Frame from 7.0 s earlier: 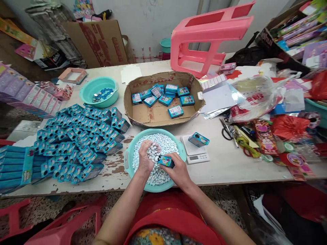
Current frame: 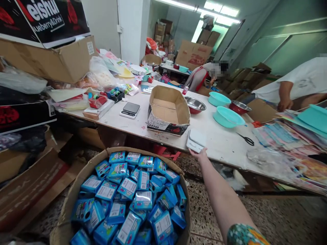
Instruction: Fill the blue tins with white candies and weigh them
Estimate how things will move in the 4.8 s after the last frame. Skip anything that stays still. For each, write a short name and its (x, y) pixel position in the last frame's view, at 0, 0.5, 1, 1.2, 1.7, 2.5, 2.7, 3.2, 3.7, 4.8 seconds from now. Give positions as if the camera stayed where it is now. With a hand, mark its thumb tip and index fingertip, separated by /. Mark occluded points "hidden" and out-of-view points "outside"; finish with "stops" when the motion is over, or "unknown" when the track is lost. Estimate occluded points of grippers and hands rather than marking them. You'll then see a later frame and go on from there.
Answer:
right hand: (207, 146)/(198, 142) (193, 149)/(191, 148) unknown

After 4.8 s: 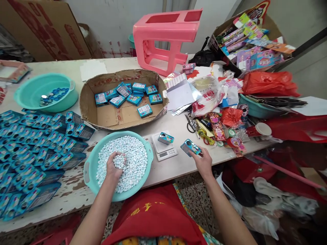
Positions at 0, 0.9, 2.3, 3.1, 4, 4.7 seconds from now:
blue candy tin: (191, 148) (127, 164) (134, 157) (129, 161) (165, 159) (141, 138)
right hand: (190, 151)/(194, 146) (124, 167)/(121, 159) (132, 163)/(131, 154) (126, 166)/(123, 158) (166, 163)/(168, 154) (165, 139)/(169, 131)

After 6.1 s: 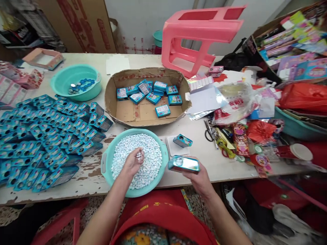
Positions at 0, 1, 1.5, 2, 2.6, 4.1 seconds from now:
blue candy tin: (184, 164) (209, 158) (208, 158) (207, 159) stops
left hand: (142, 149)/(142, 149) (181, 141)/(183, 139) (190, 138)/(194, 136) (159, 152)/(157, 150) (156, 151)/(153, 153) (150, 150)/(150, 151)
right hand: (184, 171)/(186, 159) (209, 160)/(213, 159) (209, 159)/(212, 159) (206, 162)/(211, 160) stops

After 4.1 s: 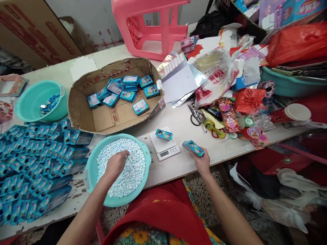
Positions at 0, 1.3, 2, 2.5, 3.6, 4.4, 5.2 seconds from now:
blue candy tin: (164, 135) (56, 190) (64, 179) hidden hidden hidden hidden
blue candy tin: (193, 148) (165, 140) (165, 140) (171, 140) hidden hidden hidden
blue candy tin: (141, 107) (141, 107) (139, 110) (182, 126) (158, 154) hidden (124, 171)
left hand: (127, 157)/(129, 156) (59, 187)/(52, 189) (73, 186)/(66, 180) (160, 142)/(165, 137) (106, 184)/(98, 175) (118, 156)/(120, 157) (80, 167)/(91, 169)
right hand: (191, 152)/(197, 148) (169, 147)/(169, 131) (137, 117)/(135, 105) (175, 132)/(175, 116) (156, 154)/(154, 150) unknown

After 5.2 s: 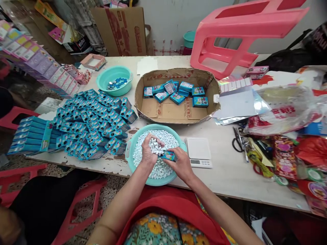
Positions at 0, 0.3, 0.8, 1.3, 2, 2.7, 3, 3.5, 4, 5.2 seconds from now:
blue candy tin: (168, 156) (167, 155) (168, 152) (168, 152) (168, 153) (178, 151) (175, 153) (168, 155) (169, 153) (209, 144)
left hand: (152, 134)/(155, 140) (155, 134)/(156, 137) (156, 133)/(157, 138) (157, 132)/(158, 140) (158, 136)/(160, 140) (169, 148)/(169, 145) (160, 141)/(160, 144) (153, 136)/(154, 140) (157, 133)/(159, 141) (182, 102)/(179, 96)
right hand: (164, 160)/(166, 152) (163, 158)/(166, 150) (164, 156)/(166, 148) (163, 157)/(165, 149) (164, 156)/(167, 148) (177, 156)/(181, 148) (173, 156)/(175, 149) (166, 158)/(168, 151) (166, 156)/(167, 149) (209, 145)/(213, 141)

